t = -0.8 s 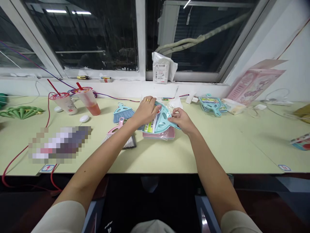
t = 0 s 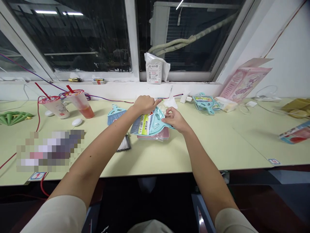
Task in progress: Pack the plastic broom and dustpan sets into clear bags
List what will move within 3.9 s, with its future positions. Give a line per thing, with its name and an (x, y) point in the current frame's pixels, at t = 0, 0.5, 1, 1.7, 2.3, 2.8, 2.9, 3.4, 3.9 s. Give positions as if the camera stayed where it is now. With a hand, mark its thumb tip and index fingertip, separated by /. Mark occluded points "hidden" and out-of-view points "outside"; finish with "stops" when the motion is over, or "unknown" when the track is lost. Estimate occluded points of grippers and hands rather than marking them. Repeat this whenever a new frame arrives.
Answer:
bagged blue broom and dustpan set: (151, 122) (151, 121) (153, 121) (156, 121) (172, 127) (172, 134) (170, 134) (178, 119) (183, 116)
left hand: (161, 101)/(152, 108) (159, 96)/(158, 99) (147, 103)/(149, 105) (142, 114)/(144, 107) (164, 109)/(164, 107) (159, 116)/(161, 117) (159, 116)/(161, 117) (172, 119)/(172, 107) (180, 134)/(182, 120)
right hand: (161, 121)/(168, 113) (162, 119)/(169, 112) (164, 120)/(170, 113) (166, 118)/(170, 113) (184, 125)/(187, 119) (183, 131)/(185, 123) (182, 131)/(185, 123) (186, 121)/(192, 117) (188, 118)/(195, 116)

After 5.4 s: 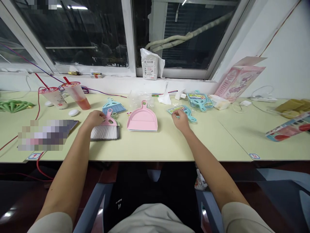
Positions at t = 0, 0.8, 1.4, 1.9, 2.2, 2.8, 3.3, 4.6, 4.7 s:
pink hand broom with white bristles: (111, 127) (145, 115) (146, 118) (147, 119) (147, 119) (147, 119) (146, 115) (149, 112) (149, 111)
pink dustpan: (143, 119) (143, 119) (143, 119) (145, 120) (146, 121) (144, 121) (143, 117) (146, 114) (145, 112)
right hand: (173, 115)/(173, 115) (149, 116)/(148, 113) (152, 118)/(151, 113) (152, 118)/(150, 112) (152, 118)/(150, 111) (152, 118)/(149, 111) (152, 115)/(151, 106) (153, 112)/(154, 104) (153, 110)/(155, 103)

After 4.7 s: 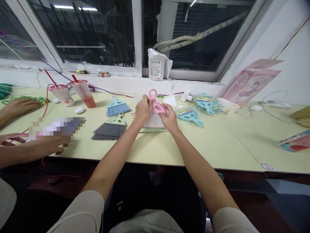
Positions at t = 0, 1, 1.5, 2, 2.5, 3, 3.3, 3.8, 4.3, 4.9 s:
pink hand broom with white bristles: (155, 113) (162, 115) (169, 112) (169, 113) (185, 132) (186, 132) (185, 132) (186, 130) (172, 121) (160, 104)
pink dustpan: (155, 115) (162, 116) (168, 114) (169, 115) (184, 134) (186, 134) (185, 134) (186, 133) (173, 123) (160, 106)
stack of green dustpans: (153, 129) (150, 136) (150, 128) (150, 122) (150, 121) (150, 127) (153, 129) (159, 125) (159, 128) (159, 128)
left hand: (152, 100)/(151, 101) (145, 120)/(143, 114) (144, 120)/(145, 118) (145, 111)/(144, 107) (143, 108)/(141, 106) (143, 102)/(141, 100) (149, 122)/(146, 113) (158, 118)/(154, 109) (148, 109)/(147, 107) (137, 96)/(134, 96)
right hand: (159, 112)/(161, 105) (167, 110)/(167, 109) (175, 108)/(176, 107) (176, 111)/(177, 110) (191, 133)/(195, 130) (191, 134)/(197, 131) (191, 135)/(196, 132) (193, 135)/(197, 131) (180, 126)/(185, 122) (167, 110)/(171, 107)

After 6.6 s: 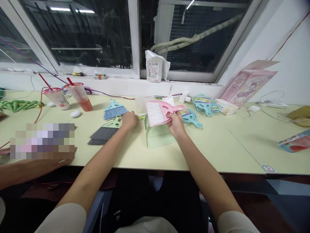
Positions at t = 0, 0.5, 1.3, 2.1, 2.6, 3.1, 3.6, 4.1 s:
pink hand broom with white bristles: (161, 112) (163, 114) (161, 116) (154, 111) (152, 110) (149, 114) (144, 114) (147, 115)
pink dustpan: (161, 114) (163, 116) (161, 118) (155, 113) (152, 112) (149, 116) (145, 116) (148, 117)
yellow and white paper label: (140, 116) (135, 106) (156, 119) (147, 111) (144, 110) (142, 113) (138, 113) (141, 113)
clear plastic bag: (160, 122) (161, 124) hidden (163, 121) (170, 118) (169, 117) (168, 115) (171, 118)
left hand: (137, 119)/(135, 118) (131, 109)/(130, 110) (151, 113)/(147, 107) (144, 113)/(148, 110) (141, 111)/(144, 108) (140, 112)/(138, 111) stops
right hand: (167, 116)/(173, 112) (169, 116)/(175, 111) (165, 118)/(170, 113) (164, 113)/(164, 110) (181, 112)/(179, 109) (171, 112)/(171, 108) (170, 112)/(172, 106) (181, 109)/(185, 105)

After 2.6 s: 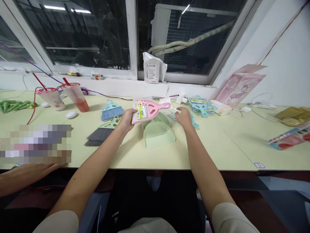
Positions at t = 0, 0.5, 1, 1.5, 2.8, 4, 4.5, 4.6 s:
pink hand broom with white bristles: (149, 110) (147, 115) (142, 115) (145, 115) (156, 118) (159, 118) stops
pink dustpan: (149, 113) (147, 117) (143, 117) (145, 117) (156, 120) (159, 120) stops
yellow and white paper label: (141, 110) (140, 113) (136, 113) (139, 113) (149, 117) (152, 118) stops
clear plastic bag: (167, 118) (166, 118) (165, 116) (168, 118) (167, 122) (164, 122) (162, 122) (162, 122)
left hand: (138, 111)/(141, 108) (138, 112)/(136, 112) (134, 111)/(132, 111) (135, 112)/(134, 111) (145, 116)/(147, 115) (145, 112)/(148, 116) stops
right hand: (178, 112)/(176, 109) (168, 112)/(168, 109) (167, 112)/(169, 107) (178, 110)/(181, 105) (172, 115)/(170, 110) (173, 116)/(166, 111) (174, 115)/(170, 117) (175, 115)/(172, 118)

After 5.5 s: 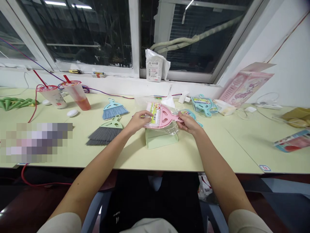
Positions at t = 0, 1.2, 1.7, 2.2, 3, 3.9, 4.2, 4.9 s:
pink hand broom with white bristles: (162, 116) (163, 116) (174, 128) (154, 127) (159, 125) (159, 127) (160, 126) (162, 126)
pink dustpan: (162, 118) (164, 118) (173, 129) (154, 127) (159, 127) stops
yellow and white paper label: (155, 114) (158, 115) (171, 123) (152, 120) (158, 120) (158, 121) (159, 120) (161, 121)
clear plastic bag: (163, 120) (163, 120) (170, 127) (153, 125) (159, 125) (159, 126) (160, 125) (162, 125)
left hand: (152, 120)/(154, 117) (148, 113)/(148, 114) (161, 123)/(166, 113) (147, 116)/(150, 112) (148, 111)/(146, 107) (148, 115)/(149, 114) (148, 113)/(145, 104) (151, 113)/(150, 117)
right hand: (178, 112)/(180, 121) (179, 110)/(181, 119) (187, 139)/(187, 146) (172, 122)/(172, 121) (168, 113)/(169, 110) (168, 113)/(168, 111) (169, 114)/(169, 111) (172, 108)/(175, 115)

